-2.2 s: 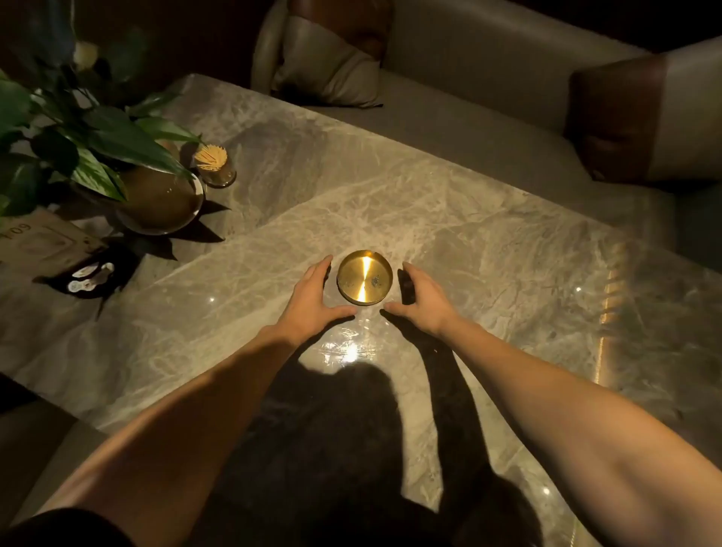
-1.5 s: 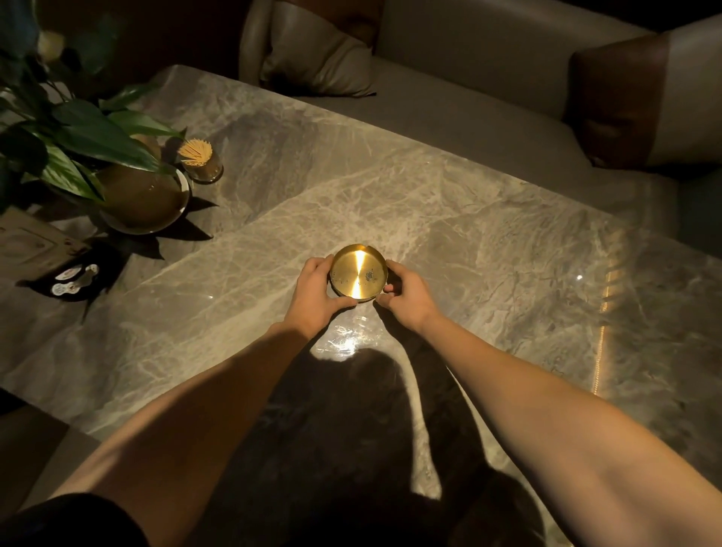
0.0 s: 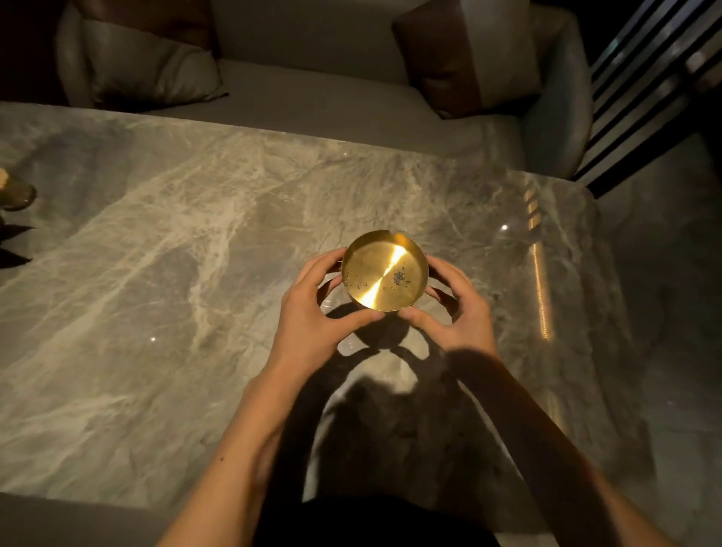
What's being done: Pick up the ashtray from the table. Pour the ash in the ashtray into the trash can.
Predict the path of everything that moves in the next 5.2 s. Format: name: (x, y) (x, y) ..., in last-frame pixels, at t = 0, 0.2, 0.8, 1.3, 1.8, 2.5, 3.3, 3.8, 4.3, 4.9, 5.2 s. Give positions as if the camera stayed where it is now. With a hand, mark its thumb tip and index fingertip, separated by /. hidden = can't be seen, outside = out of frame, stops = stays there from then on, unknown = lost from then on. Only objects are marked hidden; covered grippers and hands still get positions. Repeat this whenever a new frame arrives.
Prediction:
round gold metal ashtray: (385, 271) (449, 277) (656, 280) (643, 280) (697, 299) (684, 339) (578, 361) (560, 366) (550, 365) (546, 359) (543, 360)
left hand: (381, 317)/(351, 251) (450, 324)/(409, 258) (664, 324)/(618, 257) (638, 316)/(600, 261) (688, 328)/(657, 281) (691, 359)/(654, 331) (585, 371)/(565, 360) (567, 374)/(548, 364) (555, 363)/(536, 362) (543, 355)/(530, 353) (543, 368)/(527, 352)
right hand: (398, 313)/(417, 258) (462, 318)/(483, 260) (665, 318)/(670, 267) (661, 311)/(669, 274) (714, 325)/(715, 296) (694, 357)/(689, 338) (587, 371)/(579, 360) (570, 372)/(564, 367) (558, 367)/(557, 368) (558, 367)/(549, 362) (556, 367)/(547, 360)

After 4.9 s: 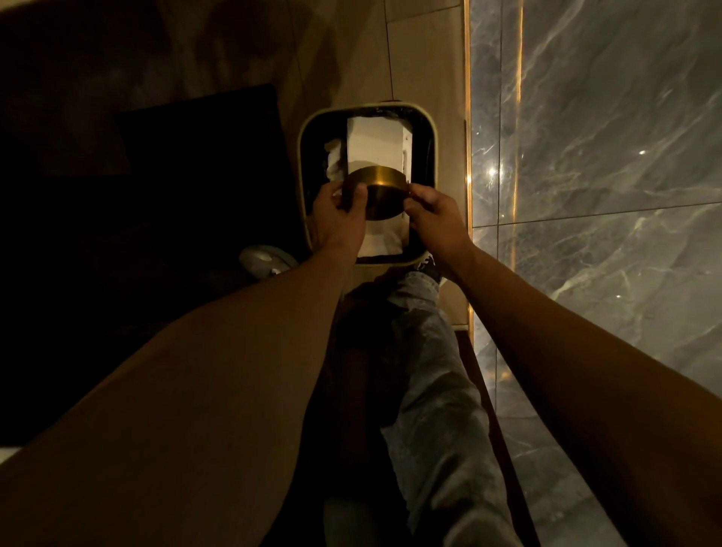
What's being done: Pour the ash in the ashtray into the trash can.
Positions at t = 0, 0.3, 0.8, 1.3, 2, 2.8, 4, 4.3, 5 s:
left hand: (361, 186)/(347, 183) (374, 214)/(349, 178) (387, 234)/(356, 166) (385, 228)/(357, 158) (392, 232)/(370, 158) (397, 232)/(366, 171) (405, 241)/(370, 186) stops
right hand: (410, 203)/(396, 193) (407, 203)/(399, 185) (405, 205)/(396, 182) (404, 202)/(402, 176) (399, 187)/(403, 158) (384, 197)/(382, 153) (375, 206)/(370, 166) (376, 199)/(371, 158) (387, 206)/(379, 163)

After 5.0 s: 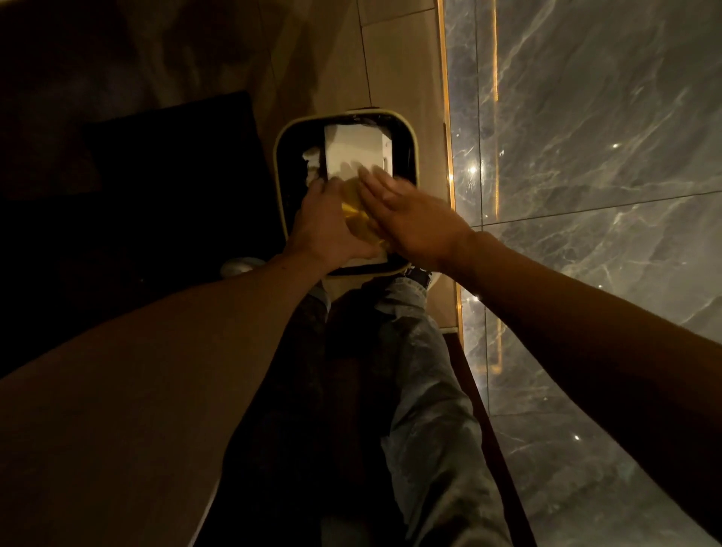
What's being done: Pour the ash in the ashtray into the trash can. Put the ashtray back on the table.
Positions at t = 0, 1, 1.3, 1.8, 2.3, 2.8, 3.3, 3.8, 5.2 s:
round gold metal ashtray: (358, 212) (363, 215) (360, 202) (366, 215) (421, 261) (472, 321) hidden hidden hidden
left hand: (384, 252)/(347, 194) (389, 255)/(354, 198) (390, 244)/(350, 189) (391, 252)/(339, 186) (435, 273)/(412, 274) (418, 248)/(417, 279) unknown
right hand: (369, 218)/(358, 173) (364, 212)/(362, 167) (363, 183)/(368, 135) (397, 210)/(384, 191) (459, 243)/(442, 233) (594, 292)/(543, 244) unknown

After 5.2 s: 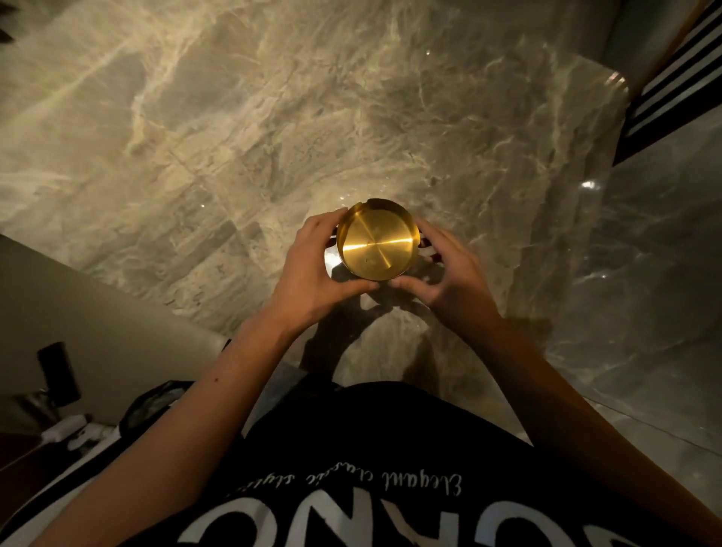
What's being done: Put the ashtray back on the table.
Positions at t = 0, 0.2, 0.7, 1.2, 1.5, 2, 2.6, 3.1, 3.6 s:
round gold metal ashtray: (377, 240) (314, 206) (130, 163) (15, 154) outside outside outside outside outside
left hand: (373, 283)/(345, 211) (305, 247)/(282, 178) (134, 197)/(103, 144) (20, 180)/outside outside (3, 165)/outside (7, 169)/outside outside outside
right hand: (384, 283)/(402, 217) (314, 244)/(331, 185) (150, 200)/(164, 147) (35, 180)/(37, 131) (1, 168)/outside outside (13, 169)/(10, 131) outside outside

